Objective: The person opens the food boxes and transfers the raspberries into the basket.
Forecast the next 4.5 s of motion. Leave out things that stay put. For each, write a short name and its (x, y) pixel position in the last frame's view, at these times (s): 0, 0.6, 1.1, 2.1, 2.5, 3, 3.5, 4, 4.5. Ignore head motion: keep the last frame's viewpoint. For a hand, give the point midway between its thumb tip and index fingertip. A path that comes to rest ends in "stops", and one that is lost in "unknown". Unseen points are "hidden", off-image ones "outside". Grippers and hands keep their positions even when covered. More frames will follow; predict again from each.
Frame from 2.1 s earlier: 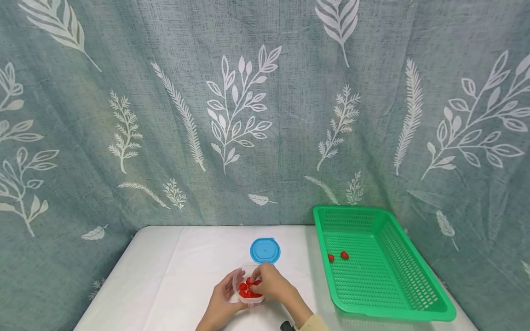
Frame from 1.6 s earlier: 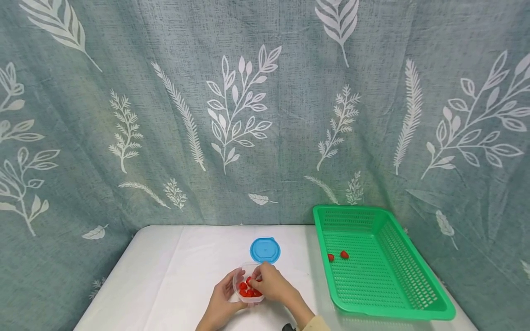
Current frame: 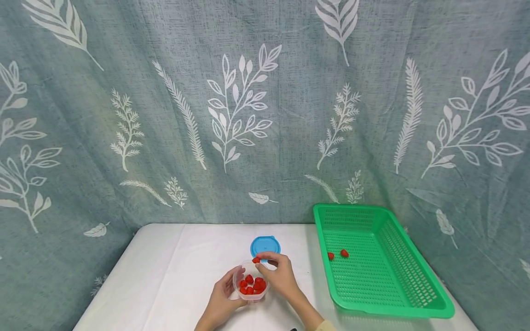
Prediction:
red raspberry: (256, 260) (260, 263) (265, 258) (313, 224) (328, 215) (338, 215) (342, 216) (342, 220) (345, 226)
right hand: (262, 256) (265, 259) (272, 257) (319, 223) (334, 213) (344, 213) (346, 214) (346, 217) (349, 224)

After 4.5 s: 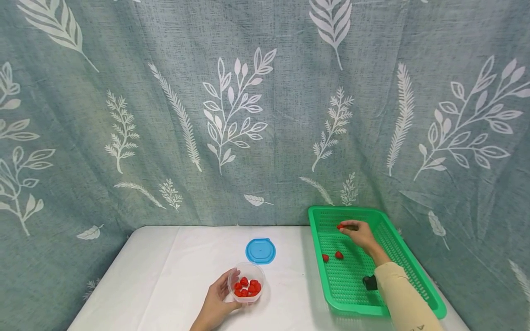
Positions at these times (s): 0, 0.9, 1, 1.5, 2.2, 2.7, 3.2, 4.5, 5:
red raspberry: (340, 227) (342, 246) stops
right hand: (343, 226) (327, 216) (322, 216) (288, 239) (259, 270) (250, 272) (251, 277) (248, 278) (248, 273)

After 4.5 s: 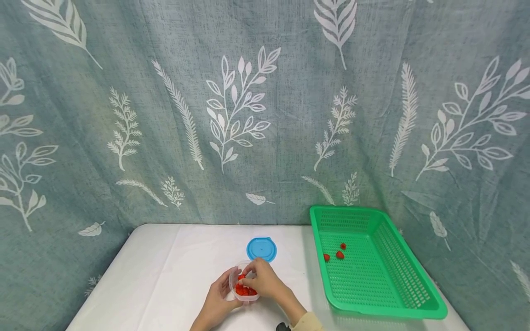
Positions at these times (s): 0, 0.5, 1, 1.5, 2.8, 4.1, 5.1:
red raspberry: (242, 277) (242, 273) (246, 267) (250, 266) (324, 227) (337, 226) (335, 249)
right hand: (249, 276) (249, 271) (252, 263) (257, 261) (328, 225) (340, 225) (340, 232)

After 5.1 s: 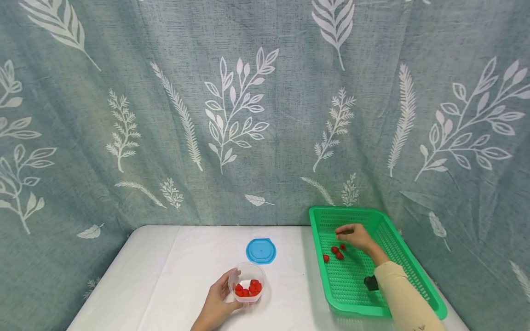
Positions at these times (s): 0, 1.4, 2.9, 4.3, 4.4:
right hand: (339, 232) (259, 262) (250, 280) (254, 267) (255, 265)

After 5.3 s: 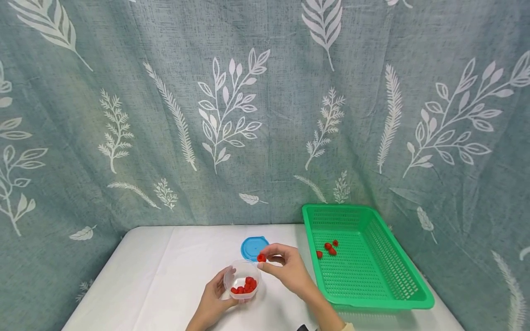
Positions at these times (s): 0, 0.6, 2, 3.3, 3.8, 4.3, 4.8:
red raspberry: (262, 258) (297, 236) (342, 224) (349, 250) stops
right hand: (266, 256) (300, 237) (344, 224) (347, 225) (317, 209) (271, 244) (246, 271)

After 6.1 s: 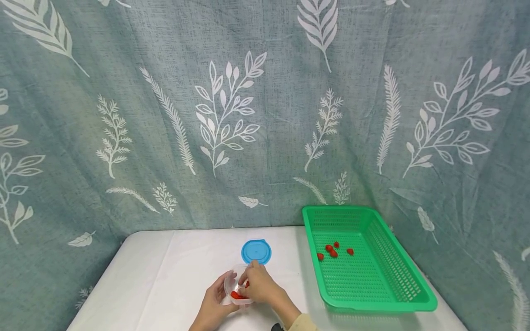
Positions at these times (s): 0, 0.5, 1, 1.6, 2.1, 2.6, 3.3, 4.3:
red raspberry: hidden (241, 284) (241, 276) (244, 265) (247, 263) (266, 244) (317, 220) (341, 234)
right hand: (247, 286) (247, 284) (247, 274) (250, 261) (253, 259) (273, 243) (322, 220) (346, 231)

